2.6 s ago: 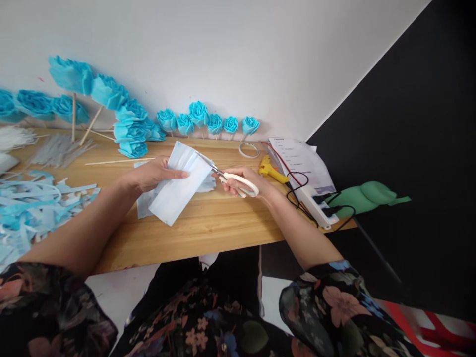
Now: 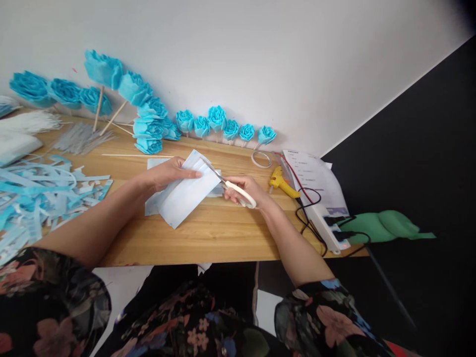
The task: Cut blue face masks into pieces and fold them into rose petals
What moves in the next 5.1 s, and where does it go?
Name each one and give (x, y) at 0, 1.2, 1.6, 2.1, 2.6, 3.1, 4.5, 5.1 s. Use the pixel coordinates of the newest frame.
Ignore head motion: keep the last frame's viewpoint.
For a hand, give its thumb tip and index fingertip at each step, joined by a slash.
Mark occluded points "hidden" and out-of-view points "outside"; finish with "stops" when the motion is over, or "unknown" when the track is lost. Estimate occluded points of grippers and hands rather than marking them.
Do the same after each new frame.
light blue pleated face mask: (189, 189) (188, 197) (188, 197) (187, 199) (186, 200) (186, 200) (198, 188) (195, 157)
white-handled scissors: (228, 184) (226, 188) (226, 188) (226, 187) (226, 188) (225, 188) (233, 178) (240, 173)
left hand: (204, 177)/(201, 178) (207, 179)/(204, 184) (206, 180)/(202, 183) (206, 178)/(202, 185) (208, 179)/(204, 186) (206, 179)/(203, 186) (206, 183)/(201, 187) (176, 141)/(175, 139)
right hand: (221, 193)/(216, 184) (219, 199)/(216, 191) (218, 199)/(219, 195) (218, 198)/(214, 191) (217, 199)/(218, 196) (217, 199)/(210, 188) (226, 182)/(220, 180) (234, 168)/(230, 174)

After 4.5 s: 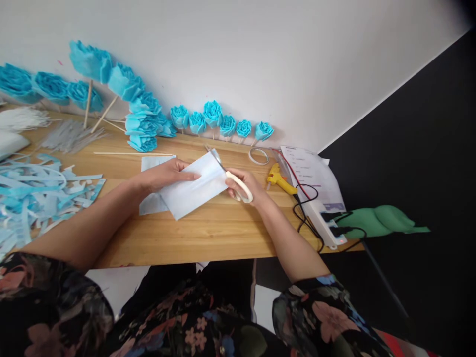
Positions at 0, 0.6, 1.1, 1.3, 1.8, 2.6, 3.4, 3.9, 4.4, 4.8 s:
light blue pleated face mask: (193, 186) (190, 155) (194, 136) (205, 138) (197, 154) (169, 140) (171, 141) (165, 131) (194, 151) (205, 145)
white-handled scissors: (230, 176) (236, 170) (231, 171) (229, 172) (229, 175) (223, 177) (224, 176) (241, 162) (236, 170) (249, 162)
left hand: (202, 181)/(197, 185) (171, 138)/(169, 136) (173, 133)/(194, 133) (178, 137)/(199, 146) (178, 137)/(212, 158) (194, 150)/(191, 133) (196, 153)/(190, 137) (187, 145)/(182, 130) (211, 175)/(211, 160) (208, 175)/(206, 163)
right hand: (222, 179)/(217, 178) (230, 165)/(226, 172) (225, 168)/(217, 165) (222, 174)/(214, 167) (223, 182)/(212, 168) (214, 183)/(208, 171) (215, 180)/(209, 171) (241, 165)/(227, 156) (218, 177)/(224, 162) (232, 167)/(238, 154)

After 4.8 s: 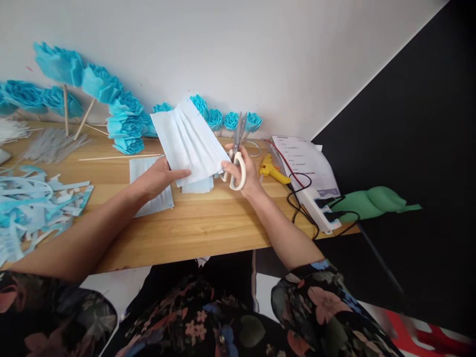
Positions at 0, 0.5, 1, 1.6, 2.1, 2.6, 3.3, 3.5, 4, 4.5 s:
light blue pleated face mask: (190, 142) (188, 148) (179, 150) (170, 140) (130, 122) (155, 135) (153, 130) stops
white-handled scissors: (237, 156) (232, 159) (222, 167) (222, 167) (213, 178) (215, 169) (217, 173) stops
left hand: (196, 172)/(195, 160) (197, 174)/(200, 160) (195, 163)/(195, 150) (194, 162)/(188, 148) (168, 136)/(159, 119) (186, 154)/(181, 139) (183, 152)/(179, 139) stops
right hand: (220, 162)/(225, 148) (215, 167)/(220, 153) (206, 179)/(209, 160) (206, 175)/(209, 159) (207, 181)/(199, 180) (211, 172)/(202, 170) (207, 177)/(201, 171) (206, 179)/(200, 174) stops

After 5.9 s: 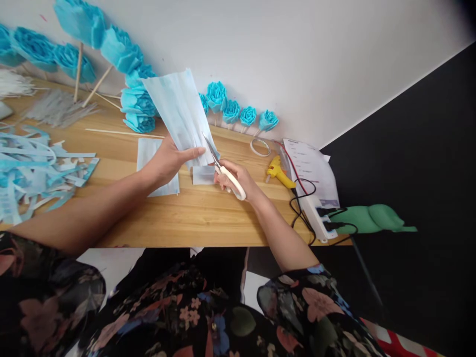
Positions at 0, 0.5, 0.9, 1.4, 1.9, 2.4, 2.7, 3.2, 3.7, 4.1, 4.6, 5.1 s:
light blue pleated face mask: (181, 116) (181, 117) (181, 119) (182, 120) (181, 122) (180, 125) (182, 126) (188, 132) (188, 131) (187, 132) (187, 133) (189, 138)
left hand: (208, 149)/(204, 139) (206, 149)/(204, 137) (207, 148)/(203, 135) (207, 149)/(203, 137) (203, 141)/(200, 132) (201, 141)/(194, 125) (203, 144)/(197, 131) (209, 150)/(202, 138) (208, 149)/(202, 137) (208, 148)/(202, 138) (205, 141)/(201, 131) (203, 143)/(198, 130)

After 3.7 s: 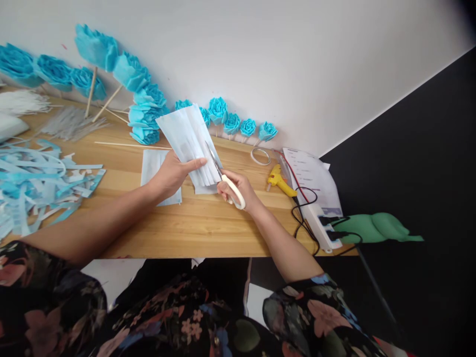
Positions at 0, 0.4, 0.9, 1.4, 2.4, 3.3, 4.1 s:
light blue pleated face mask: (190, 144) (190, 144) (190, 145) (191, 150) (194, 153) (194, 153) (192, 156)
left hand: (210, 160)/(204, 149) (209, 160)/(204, 149) (207, 153)/(203, 143) (205, 154)/(200, 142) (207, 157)/(201, 145) (208, 156)/(201, 145) (203, 150)/(197, 140)

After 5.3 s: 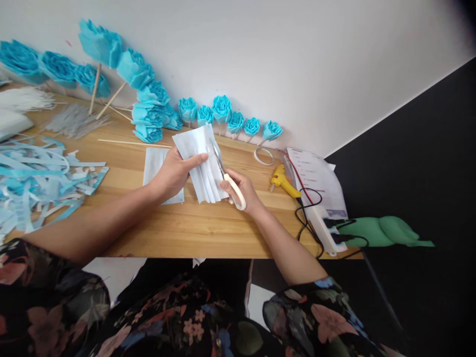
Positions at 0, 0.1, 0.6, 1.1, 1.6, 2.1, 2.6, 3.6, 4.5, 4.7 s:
light blue pleated face mask: (202, 163) (202, 163) (203, 164) (203, 164) (203, 164) (203, 164) (201, 168) (206, 176) stops
left hand: (210, 155)/(205, 147) (210, 155)/(205, 147) (212, 157)/(206, 147) (212, 157)/(206, 147) (212, 157)/(206, 147) (208, 151)/(203, 139) (207, 151)/(199, 131) (212, 158)/(205, 137) (210, 152)/(205, 142) (209, 150)/(200, 152)

